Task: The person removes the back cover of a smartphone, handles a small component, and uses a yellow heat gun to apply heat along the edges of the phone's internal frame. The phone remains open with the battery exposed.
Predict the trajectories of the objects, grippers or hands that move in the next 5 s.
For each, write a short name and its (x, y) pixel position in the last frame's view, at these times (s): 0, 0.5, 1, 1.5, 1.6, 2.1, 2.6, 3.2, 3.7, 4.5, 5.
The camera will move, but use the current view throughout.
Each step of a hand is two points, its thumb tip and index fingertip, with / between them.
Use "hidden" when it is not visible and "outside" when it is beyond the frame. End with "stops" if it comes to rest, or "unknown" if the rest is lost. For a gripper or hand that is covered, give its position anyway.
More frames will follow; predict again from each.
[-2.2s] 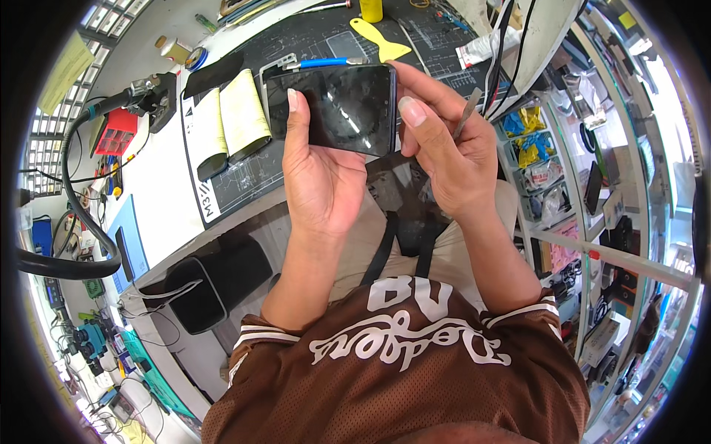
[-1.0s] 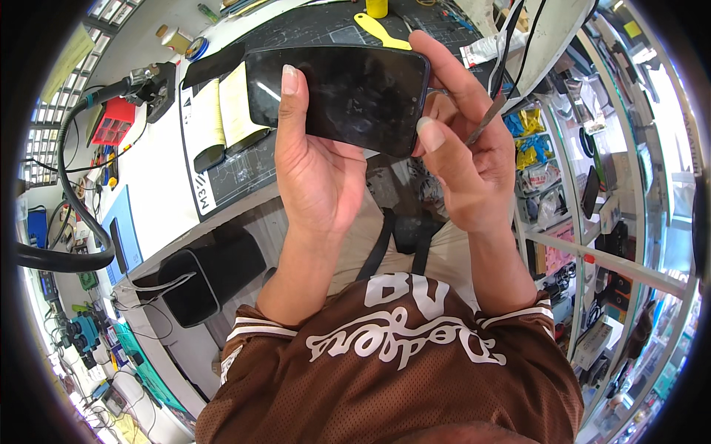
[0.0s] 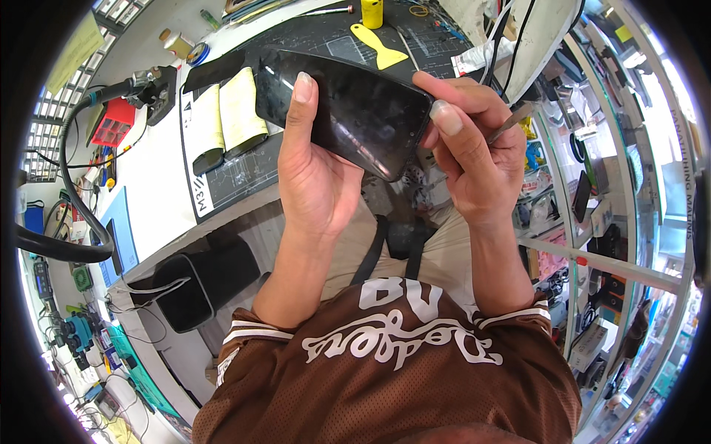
black smartphone with exposed battery: (344, 111) (322, 98) (308, 95) (331, 106) (334, 108) (351, 127) (354, 140) (314, 126) (338, 111) (287, 110) (289, 109)
thin dark phone housing frame: (344, 111) (322, 98) (310, 95) (333, 106) (336, 108) (354, 127) (357, 139) (318, 126) (346, 108) (283, 113) (286, 112)
thin metal pry tool: (492, 138) (475, 140) (469, 141) (470, 133) (470, 130) (445, 84) (414, 88) (435, 189) (437, 169) (423, 142) (414, 126)
left hand: (295, 84)/(332, 63) (280, 72)/(328, 54) (279, 62)/(310, 59) (305, 82)/(349, 74) (317, 81)/(355, 77) (349, 110)/(374, 102) (338, 107)/(375, 115) (295, 90)/(330, 118) (289, 72)/(348, 86) (249, 102)/(300, 72) (249, 102)/(304, 70)
right hand: (441, 116)/(425, 90) (411, 130)/(406, 115) (394, 140)/(396, 134) (392, 126)/(400, 116) (392, 119)/(400, 109) (383, 56)/(367, 27) (369, 58)/(346, 52) (380, 189)/(364, 162) (383, 163)/(372, 139) (393, 96)/(386, 111) (412, 71)/(391, 87)

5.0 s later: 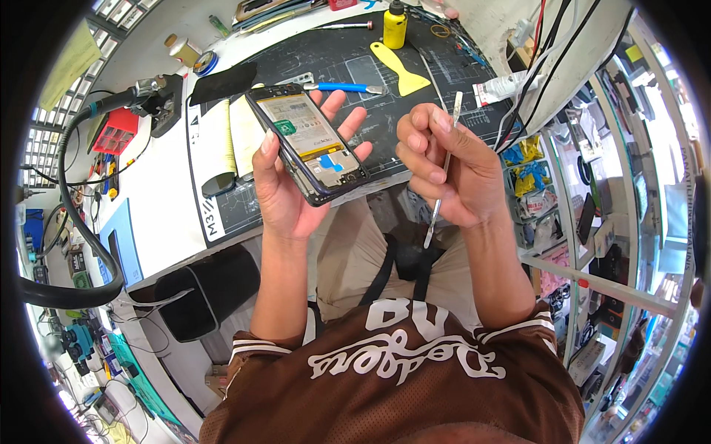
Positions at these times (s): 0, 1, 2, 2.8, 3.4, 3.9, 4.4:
black smartphone with exposed battery: (309, 140) (332, 136) (315, 128) (288, 135) (283, 140) (270, 141) (273, 140)
thin dark phone housing frame: (306, 143) (336, 139) (365, 116) (365, 109) (360, 113) (353, 80) (365, 80)
thin metal pry tool: (443, 172) (389, 223) (435, 127) hidden hidden hidden (484, 125)
left hand: (267, 135)/(323, 94) (284, 128)/(337, 92) (277, 119)/(325, 91) (248, 132)/(289, 99) (241, 135)/(280, 100) (229, 146)/(261, 106) (232, 141)/(263, 102)
right hand: (445, 113)/(422, 128) (398, 137)/(343, 163) (397, 111)/(389, 130) (396, 107)/(405, 122) (395, 118)/(407, 119) (414, 117)/(415, 98) (429, 106)/(437, 94)

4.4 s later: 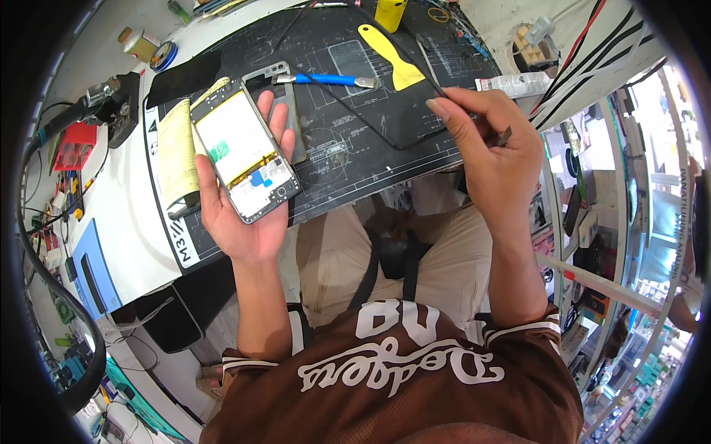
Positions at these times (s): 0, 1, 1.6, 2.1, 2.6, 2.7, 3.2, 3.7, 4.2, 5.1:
black smartphone with exposed battery: (244, 150) (254, 152) (250, 148) (250, 148) (267, 137) (267, 134) (278, 131) (284, 132) (287, 142) (287, 142)
thin dark phone housing frame: (361, 75) (386, 82) (397, 80) (383, 89) (372, 100) (366, 98) (371, 100) stops
thin metal pry tool: (502, 140) (495, 124) (481, 111) (475, 112) (467, 145) (464, 153) (452, 194) (431, 210) (392, 249) (429, 257)
left hand: (195, 157)/(230, 103) (184, 169)/(245, 105) (179, 169)/(234, 103) (180, 167)/(239, 101) (215, 130)/(266, 98) (219, 124)/(269, 102) (278, 129)/(246, 114) (285, 146)/(251, 126) (383, 226)/(382, 207) (417, 264)/(429, 259)
right hand: (438, 111)/(448, 97) (438, 103)/(441, 95) (427, 100)/(424, 106) (428, 98)/(430, 98) (412, 100)/(429, 83) (405, 107)/(419, 91) (425, 146)/(392, 154) (409, 160)/(379, 172) (409, 196)/(345, 183) (445, 254)/(420, 240)

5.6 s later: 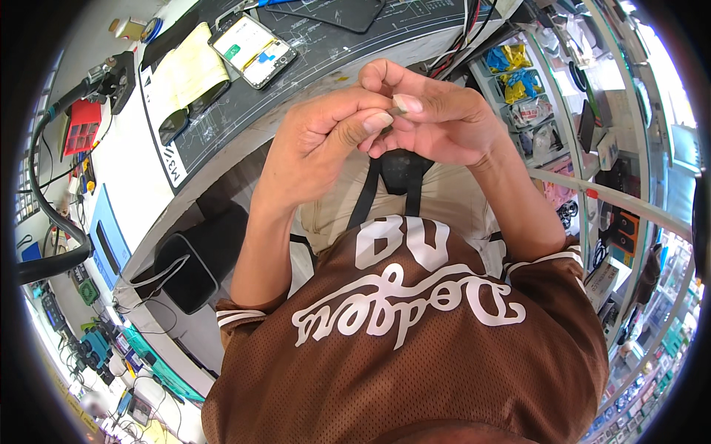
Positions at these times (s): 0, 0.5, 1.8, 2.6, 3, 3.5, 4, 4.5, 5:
thin metal pry tool: (394, 113) (392, 112) (406, 118) (412, 129) (413, 131) (425, 133) (393, 116) (455, 146) outside
left hand: (382, 117)/(398, 115) (380, 117)/(397, 111) (392, 120)/(408, 123) (399, 129)/(416, 146) (398, 130)/(417, 142) (404, 132)/(425, 136) (381, 75)/(408, 77) (383, 99)/(380, 112) (238, 83)/(228, 72)
right hand: (402, 100)/(363, 92) (408, 103)/(366, 89) (415, 108)/(378, 88) (420, 118)/(394, 114) (418, 115)/(386, 107) (431, 113)/(400, 102) (400, 111)/(379, 96) (458, 153)/(447, 162) outside

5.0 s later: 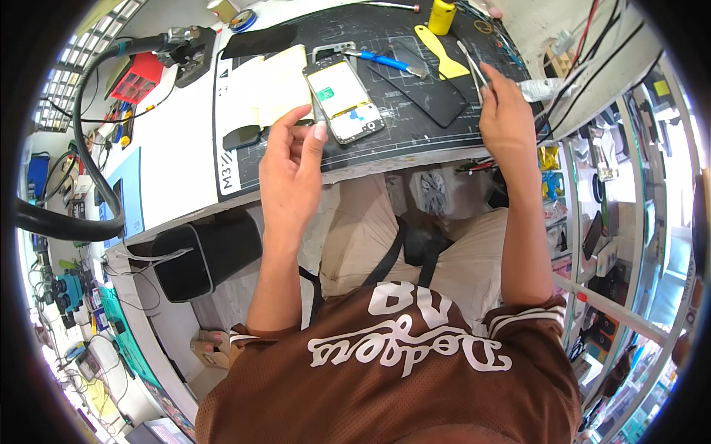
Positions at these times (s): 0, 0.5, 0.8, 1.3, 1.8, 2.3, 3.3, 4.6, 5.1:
black smartphone with exposed battery: (343, 99) (343, 99) (344, 98) (373, 103) (391, 95) (371, 104) (359, 108) (350, 94) (309, 118)
thin metal pry tool: (475, 69) (465, 82) stops
left hand: (325, 131)/(314, 112) (301, 123)/(308, 121) (288, 115)/(309, 129) (358, 82)/(361, 70) (389, 79)/(395, 92) (346, 91)/(385, 99) (332, 97)/(366, 100) (323, 92)/(347, 88) (283, 124)/(301, 118)
right hand: (488, 91)/(484, 71) (340, 142)/(369, 84) (348, 136)/(370, 77) (396, 139)/(396, 70) (448, 106)/(429, 32) (419, 138)/(416, 105) (458, 127)/(450, 120) (503, 106)/(490, 99) (461, 188)/(450, 175)

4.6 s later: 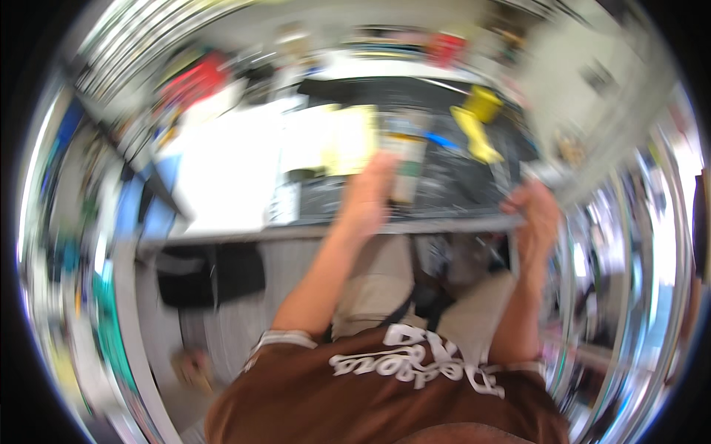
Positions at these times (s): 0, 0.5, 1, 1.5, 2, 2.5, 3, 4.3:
black smartphone with exposed battery: (404, 161) (369, 175) (371, 153) (388, 151) (403, 149) (360, 174) (325, 164) (397, 150)
yellow and black handheld power tool: (169, 128) (169, 128) (169, 128) (175, 122) (135, 173) (409, 281) (540, 266) (483, 277)
left hand: (384, 155)/(401, 155) (349, 175)/(362, 173) (359, 166)/(366, 156) (385, 187)/(373, 162) (394, 191)/(383, 183) (349, 173)/(353, 165) (311, 168)/(319, 162) (388, 145)/(397, 144)
right hand: (523, 188)/(513, 181) (491, 248)/(483, 239) (146, 215)/(155, 191) (170, 130)/(177, 124) (137, 180)/(141, 161) (425, 308)/(391, 265) (541, 302)/(540, 240) (477, 310)/(482, 263)

